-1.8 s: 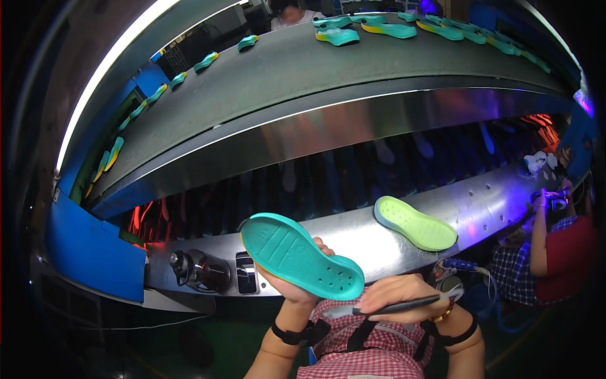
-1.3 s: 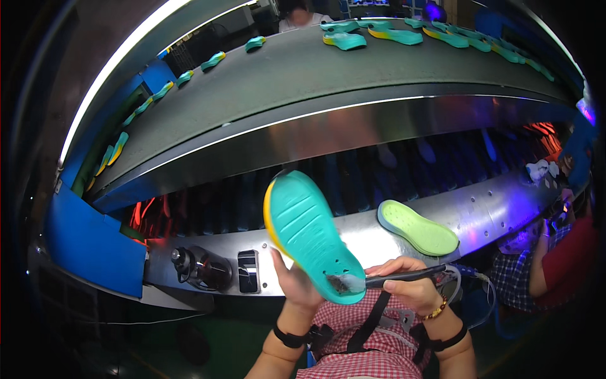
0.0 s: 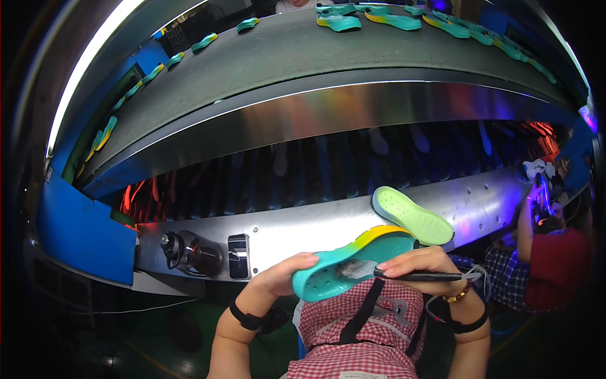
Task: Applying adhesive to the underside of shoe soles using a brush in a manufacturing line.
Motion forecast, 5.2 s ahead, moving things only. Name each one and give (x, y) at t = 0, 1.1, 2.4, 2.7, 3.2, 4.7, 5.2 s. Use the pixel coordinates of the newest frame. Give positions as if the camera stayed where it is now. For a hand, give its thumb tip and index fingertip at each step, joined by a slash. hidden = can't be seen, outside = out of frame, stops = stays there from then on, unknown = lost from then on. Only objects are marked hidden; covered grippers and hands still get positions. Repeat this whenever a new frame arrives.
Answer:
teal and yellow shoe sole: (350, 263) (322, 253) (332, 216) (367, 260) (356, 270) (346, 261) (346, 231)
black glue brush with hose: (402, 275) (370, 296) (377, 311) (388, 311) (404, 297) (402, 253) (427, 258)
left hand: (315, 257)/(341, 259) (277, 236)/(328, 218) (289, 229)/(329, 215) (342, 252)/(363, 253) (342, 261)/(355, 263) (324, 257)/(346, 257) (300, 243)/(330, 231)
right hand: (397, 284)/(389, 275) (355, 298)/(348, 288) (363, 323)/(352, 312) (382, 313)/(363, 308) (400, 299)/(382, 295) (392, 252)/(388, 241) (426, 263)/(415, 256)

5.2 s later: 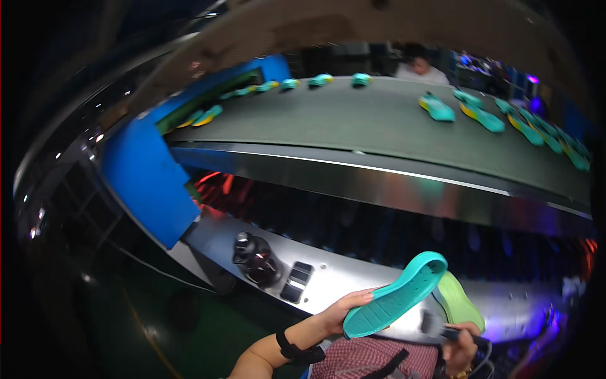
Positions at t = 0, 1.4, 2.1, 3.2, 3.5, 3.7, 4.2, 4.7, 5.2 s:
teal and yellow shoe sole: (398, 296) (226, 116) stops
teal and yellow shoe sole: (437, 108) (434, 114) (393, 169) (383, 308) (381, 316) (365, 304) (348, 287) (371, 295) (400, 290)
black glue brush with hose: (454, 334) hidden (467, 324) (408, 352) (408, 317) (402, 315) (405, 339) (423, 350) (445, 330)
left hand: (367, 292)/(390, 291) (432, 141)/(430, 104) (365, 170)/(367, 161) (362, 288)/(395, 294) (356, 289)/(390, 292) (339, 278)/(377, 282) (309, 272)/(356, 264) (328, 279)/(381, 273) (366, 285)/(408, 282)
right hand: (452, 339)/(447, 331) (445, 337)/(448, 329) (464, 324)/(466, 319) (399, 352)/(399, 342) (394, 324)/(392, 314) (383, 325)/(379, 315) (392, 343)/(387, 333) (414, 356)/(411, 344) (437, 336)/(434, 326)

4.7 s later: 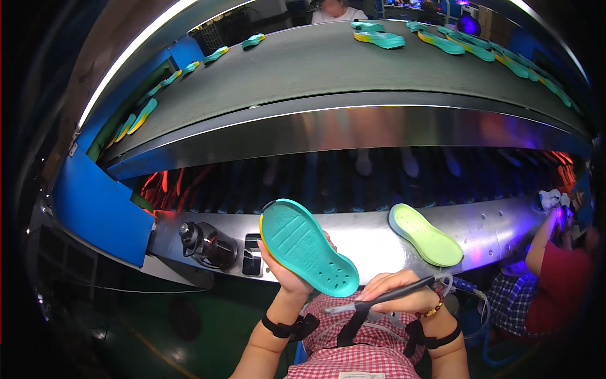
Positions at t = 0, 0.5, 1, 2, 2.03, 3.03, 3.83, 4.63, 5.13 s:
teal and yellow shoe sole: (308, 247) (346, 235) (391, 242) (352, 251) (347, 251) (343, 230) (359, 210) (391, 252) (385, 249)
black glue brush with hose: (383, 298) (406, 271) (404, 291) (427, 292) (420, 287) (398, 292) (398, 286) (408, 297) (423, 277)
left hand: (258, 241)/(311, 222) (300, 238)/(347, 225) (353, 250)/(374, 248) (314, 230)/(345, 230) (307, 228)/(343, 225) (292, 226)/(341, 211) (322, 233)/(355, 217) (371, 248)/(384, 249) (371, 248)/(380, 247)
right hand: (376, 306)/(368, 294) (398, 279)/(392, 268) (396, 303)/(387, 293) (409, 296)/(406, 283) (408, 295)/(407, 280) (386, 299)/(380, 287) (382, 295)/(376, 283) (406, 300)/(390, 295) (424, 279)/(410, 275)

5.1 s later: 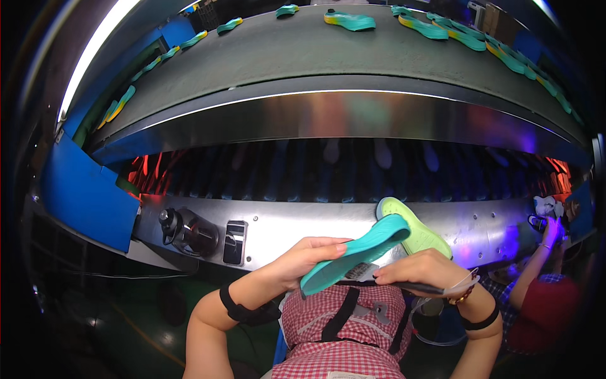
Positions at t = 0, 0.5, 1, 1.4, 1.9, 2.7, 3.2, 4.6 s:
teal and yellow shoe sole: (356, 254) (357, 237) (349, 239) (338, 236) (266, 199) (115, 103) stops
teal and yellow shoe sole: (350, 21) (350, 21) (350, 21) (350, 21) (350, 21) (350, 21) hidden (355, 257)
black glue brush with hose: (400, 283) (380, 281) (384, 272) (373, 234) (424, 244) (399, 239) hidden (389, 232)
left hand: (344, 248)/(356, 246) (327, 231)/(354, 234) (324, 235)/(349, 237) (321, 235)/(343, 234) (227, 207)/(265, 188) (269, 17)/(272, 30) (345, 40)/(343, 28) (320, 238)/(362, 235)
right hand: (401, 285)/(386, 280) (373, 284)/(368, 272) (381, 274)/(377, 263) (373, 235)/(370, 224) (431, 251)/(418, 241) (411, 247)/(409, 233) (414, 249)/(416, 236) (372, 235)/(370, 227)

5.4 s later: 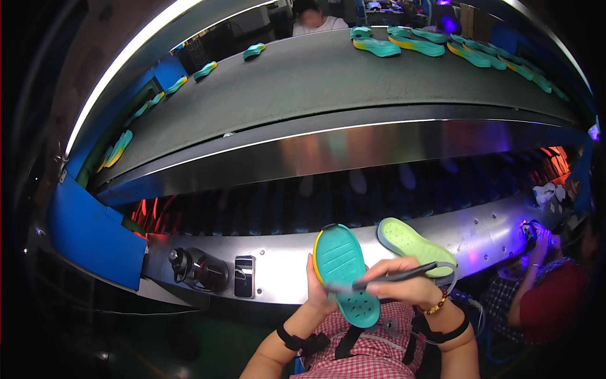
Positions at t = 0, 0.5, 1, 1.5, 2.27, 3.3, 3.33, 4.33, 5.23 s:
teal and yellow shoe sole: (346, 275) (310, 262) (314, 245) (369, 255) (355, 282) (335, 275) (332, 272) (332, 239) (379, 269)
black glue brush with hose: (386, 279) (388, 306) (392, 278) (386, 303) (411, 286) (380, 300) (380, 308) (390, 292) (394, 312)
left hand: (308, 254)/(350, 248) (263, 254)/(316, 237) (270, 251)/(317, 228) (331, 261)/(355, 254) (326, 277)/(344, 276) (292, 254)/(342, 241) (288, 254)/(337, 239) (301, 259)/(336, 238) (349, 266)/(368, 262)
right hand: (369, 291)/(363, 281) (373, 319)/(365, 311) (383, 290)/(377, 280) (377, 311)/(367, 302) (397, 302)/(388, 293) (366, 307)/(362, 295) (367, 314)/(361, 303) (377, 306)/(371, 295) (387, 318)/(374, 311)

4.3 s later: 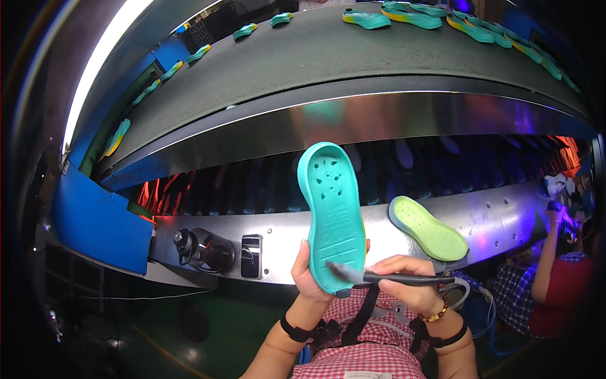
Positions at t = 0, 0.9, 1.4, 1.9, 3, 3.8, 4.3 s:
teal and yellow shoe sole: (333, 218) (382, 253) (371, 261) (369, 239) (270, 160) (178, 95) (178, 95)
black glue brush with hose: (393, 279) (397, 300) (408, 287) (398, 263) (420, 241) (433, 250) (467, 246)
left hand: (300, 240)/(338, 217) (351, 248)/(372, 243) (352, 257)/(365, 253) (340, 243)/(365, 240) (221, 181)/(261, 154) (385, 259)/(386, 253) (419, 253)/(417, 250)
right hand: (379, 292)/(373, 280) (389, 306)/(375, 298) (409, 293)/(391, 287) (388, 267)/(381, 259) (407, 254)/(408, 250) (427, 254)/(428, 247) (468, 241)/(463, 238)

